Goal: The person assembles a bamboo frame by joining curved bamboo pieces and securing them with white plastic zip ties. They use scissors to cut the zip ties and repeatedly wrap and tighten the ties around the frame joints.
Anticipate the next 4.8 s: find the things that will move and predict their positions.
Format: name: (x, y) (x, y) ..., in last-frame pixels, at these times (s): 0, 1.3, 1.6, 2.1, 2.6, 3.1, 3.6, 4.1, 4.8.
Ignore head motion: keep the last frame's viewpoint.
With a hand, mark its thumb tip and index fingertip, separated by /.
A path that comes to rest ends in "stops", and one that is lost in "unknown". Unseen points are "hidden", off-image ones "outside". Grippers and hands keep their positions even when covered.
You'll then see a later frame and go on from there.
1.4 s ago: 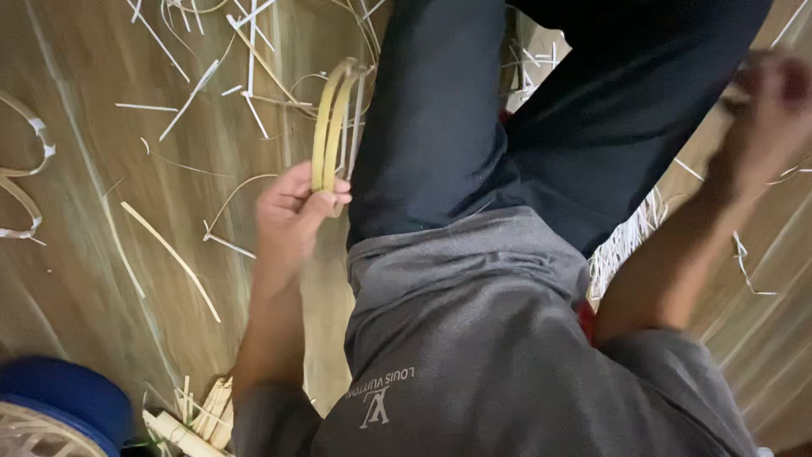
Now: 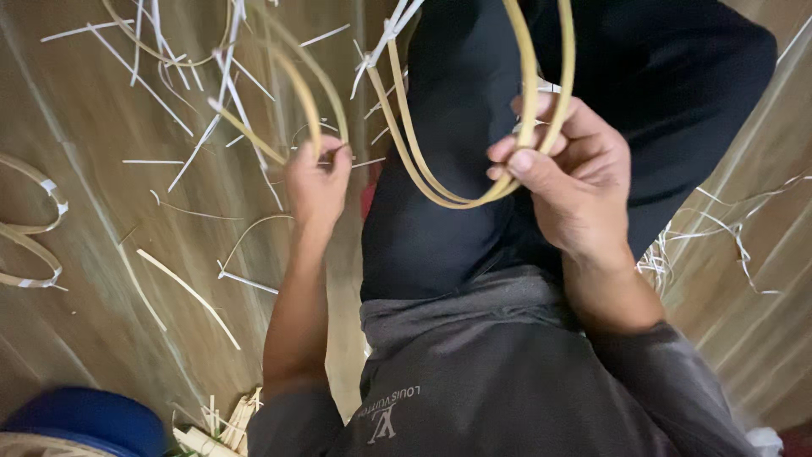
curved bamboo arch with white tie: (488, 108) (371, 109) (375, 110) (371, 113) (372, 120) (372, 130) (381, 133) (382, 138) (348, 112)
curved bamboo arch with white tie: (457, 102) (377, 133) (386, 138) (377, 143) (377, 147) (377, 159) (374, 163) (377, 165) (277, 168)
curved bamboo arch with white tie: (298, 83) (305, 149) (320, 138) (336, 139) (328, 152) (300, 186) (351, 164) (354, 165) (251, 168)
curved bamboo arch with white tie: (273, 95) (260, 150) (263, 150) (283, 158) (212, 172) (119, 234) (95, 246) (210, 189) (236, 173)
left hand: (346, 147)/(339, 142) (412, 239)/(405, 231) (405, 241)/(397, 241) (370, 239)/(359, 228) (230, 263)/(240, 248) (36, 364)/(41, 354) (121, 311)/(147, 304) (283, 229)/(272, 201) (270, 220)/(260, 200)
right hand: (517, 149)/(523, 110) (381, 200)/(364, 177) (393, 214)/(365, 186) (380, 213)/(365, 193) (376, 202)/(368, 185) (378, 198)/(373, 180) (381, 191)/(371, 167) (377, 186)/(365, 161) (362, 180)/(342, 170)

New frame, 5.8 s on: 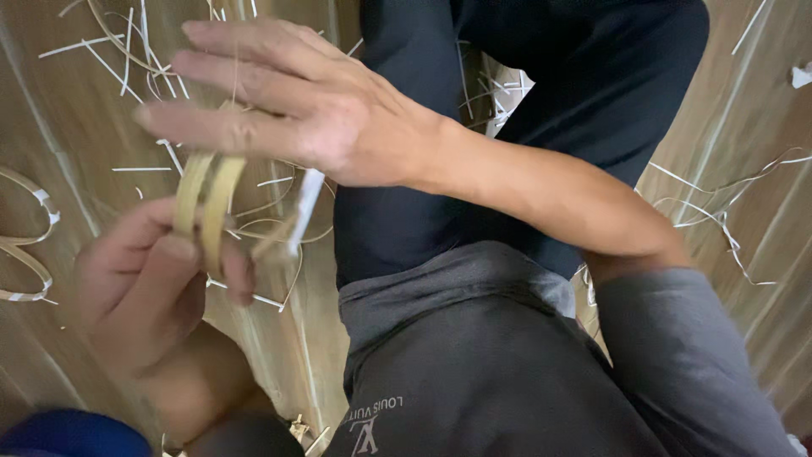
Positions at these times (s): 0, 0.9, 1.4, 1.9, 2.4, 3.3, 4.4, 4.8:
curved bamboo arch with white tie: (223, 190) (207, 108) (232, 52) (294, 79) (282, 82) (297, 77) (272, 68) (268, 62)
curved bamboo arch with white tie: (193, 190) (156, 99) (215, 50) (283, 76) (274, 79) (287, 75) (266, 66) (261, 59)
left hand: (179, 238)/(223, 228) (100, 158)/(66, 120) (200, 87)/(224, 95) (270, 95)/(275, 115) (269, 91)/(267, 109) (285, 93)/(290, 107) (257, 77)/(273, 98) (254, 70)/(268, 83)
right hand: (238, 124)/(156, 120) (227, 74)/(145, 38) (257, 17)/outside (309, 80)/(271, 46) (299, 88)/(265, 64) (312, 68)/(277, 52) (287, 73)/(264, 49) (279, 69)/(244, 46)

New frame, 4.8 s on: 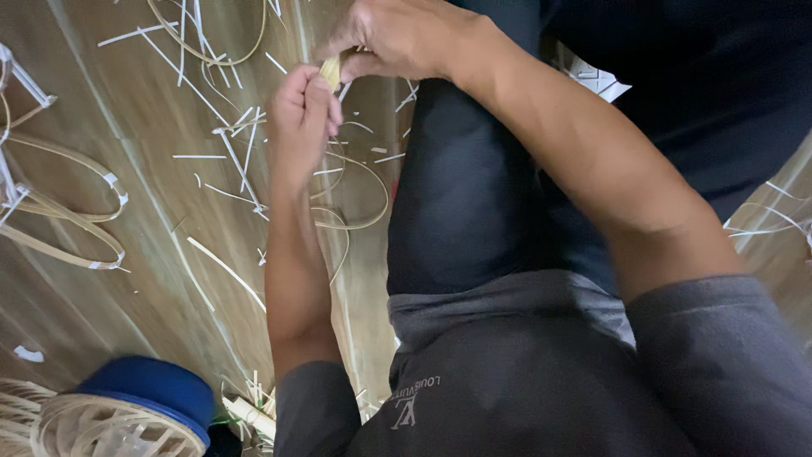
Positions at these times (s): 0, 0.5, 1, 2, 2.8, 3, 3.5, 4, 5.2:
curved bamboo arch with white tie: (332, 72) (332, 76) (340, 64) (347, 65) (305, 45) (346, 46) (373, 8) outside (352, 22)
curved bamboo arch with white tie: (326, 70) (307, 61) (324, 55) (338, 64) (291, 44) (337, 45) (215, 147) (228, 153) (228, 153)
curved bamboo arch with white tie: (209, 25) (209, 25) (209, 25) (209, 25) (209, 25) (209, 25) (209, 25) (209, 25) (344, 38)
left hand: (317, 78)/(330, 89) (278, 81)/(272, 71) (306, 74)/(296, 49) (332, 80)/(333, 106) (307, 73)/(315, 72) (348, 75)/(357, 70) (255, 135)/(256, 138) (226, 14)/outside (387, 97)/(393, 92)
right hand: (346, 85)/(311, 62) (360, 44)/(328, 35) (360, 34)/(322, 22) (362, 73)/(331, 35) (350, 36)/(362, 7) (357, 44)/(352, 37) (375, 14)/outside (356, 5)/outside (369, 70)/(345, 50)

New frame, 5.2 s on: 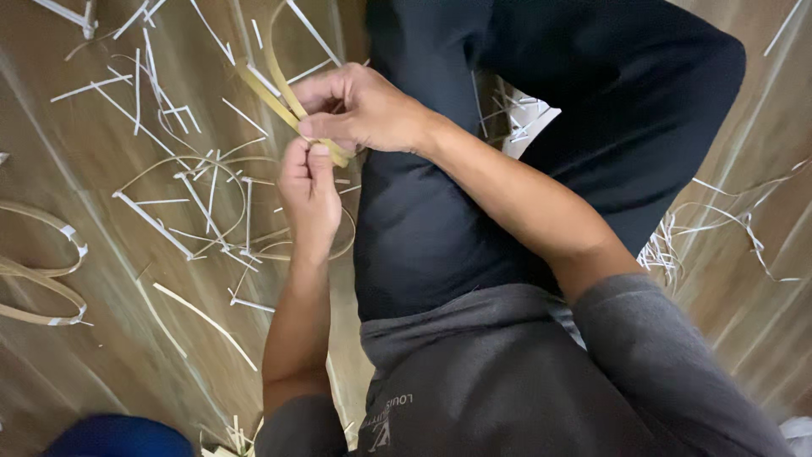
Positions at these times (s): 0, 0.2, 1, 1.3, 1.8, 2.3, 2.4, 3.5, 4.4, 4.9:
curved bamboo arch with white tie: (285, 89) (269, 106) (281, 116) (293, 128) (292, 128) (303, 134) (305, 135) (241, 163) (205, 157) (178, 145)
curved bamboo arch with white tie: (277, 108) (253, 103) (268, 114) (284, 127) (287, 126) (301, 133) (303, 135) (224, 140) (190, 132) (162, 119)
long white plastic tie: hidden hidden hidden hidden hidden hidden hidden hidden (711, 116) (672, 158)
left hand: (327, 148)/(333, 142) (298, 134)/(308, 136) (256, 128)/(268, 145) (263, 127)/(272, 150) (274, 131)/(282, 146) (290, 134)/(301, 147) (291, 135)/(301, 151) (39, 301)/(88, 318) (56, 289)/(97, 298) (29, 254)/(76, 282)
right hand: (303, 130)/(281, 114) (300, 98)/(285, 57) (306, 98)/(254, 70) (310, 126)/(282, 106) (304, 132)/(279, 116) (311, 138)/(286, 128) (314, 139)/(288, 126) (733, 145)/(755, 124) (684, 107)/(703, 97) unknown

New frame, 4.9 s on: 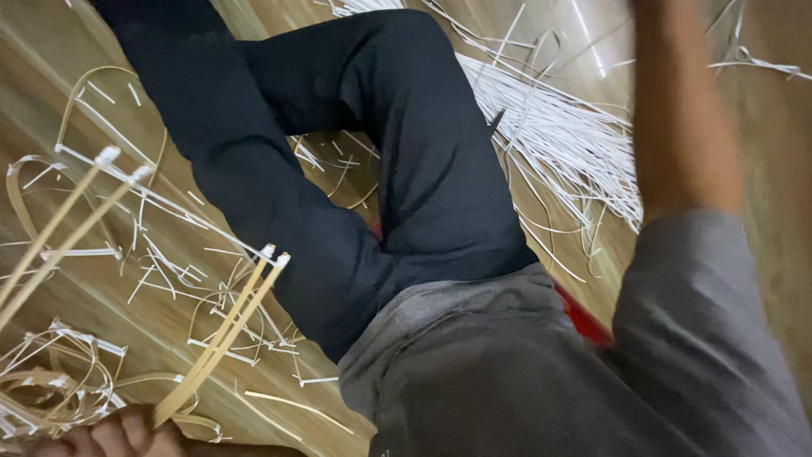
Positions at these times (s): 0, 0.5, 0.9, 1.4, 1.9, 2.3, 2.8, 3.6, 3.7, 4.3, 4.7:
curved bamboo arch with white tie: (127, 311) (130, 308) (185, 292) (177, 300) (234, 325) (252, 316) (249, 305) (273, 300) (252, 279) (208, 296) (212, 275)
curved bamboo arch with white tie: (108, 301) (115, 304) (170, 287) (163, 297) (223, 322) (242, 312) (239, 301) (266, 289) (245, 268) (195, 293) (200, 270)
long white plastic tie: (439, 99) (334, 222) (209, 369) (260, 356) (253, 372) (255, 369) (246, 368) (175, 332) (161, 325) (194, 335) (33, 325)
left hand: (55, 429)/(88, 435) (72, 439)/(106, 413) (125, 370)/(179, 350) (149, 374)/(182, 369) (198, 380)/(236, 386) (220, 373)/(244, 379) (212, 368)/(237, 374) (195, 356)/(226, 366) (173, 340)/(204, 346) (260, 335)/(271, 328) (152, 331)/(182, 338)

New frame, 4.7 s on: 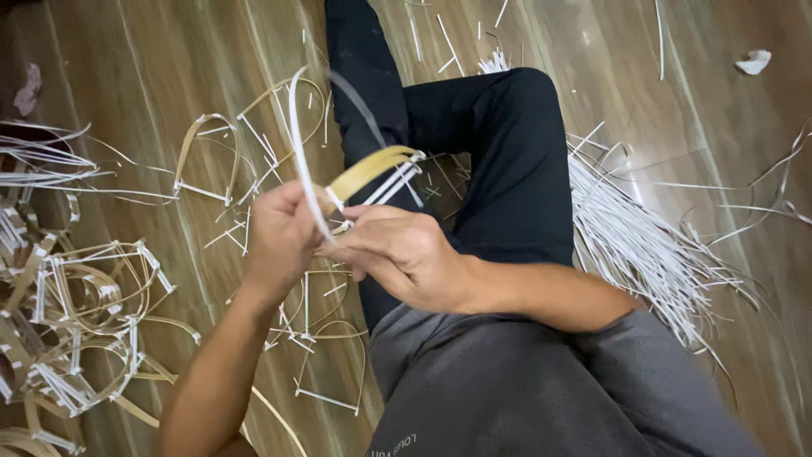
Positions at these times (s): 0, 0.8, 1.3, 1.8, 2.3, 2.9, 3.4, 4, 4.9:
curved bamboo arch with white tie: (370, 175) (368, 190) (220, 136) (359, 169) (415, 214) (347, 162) (348, 172) (342, 176) (378, 255)
curved bamboo arch with white tie: (367, 168) (364, 180) (213, 130) (352, 162) (410, 205) (340, 158) (344, 166) (340, 169) (374, 251)
long white plastic tie: (302, 127) (340, 173) (328, 178) (453, 216) (369, 232) (336, 216) (319, 197) (343, 234) (448, 335)
left hand: (317, 193)/(327, 210) (314, 220)/(325, 235) (178, 145)/(187, 164) (323, 206)/(330, 221) (351, 254)/(366, 256) (331, 230)/(345, 230) (319, 205)/(327, 211) (290, 192)/(300, 203) (360, 265)/(360, 286)
right hand: (345, 256)/(326, 248) (362, 248)/(355, 244) (433, 189)/(426, 165) (360, 240)/(354, 210) (342, 196)/(341, 199) (386, 265)/(372, 228) (362, 268)/(355, 262) (383, 304)/(382, 293) (372, 250)/(390, 271)

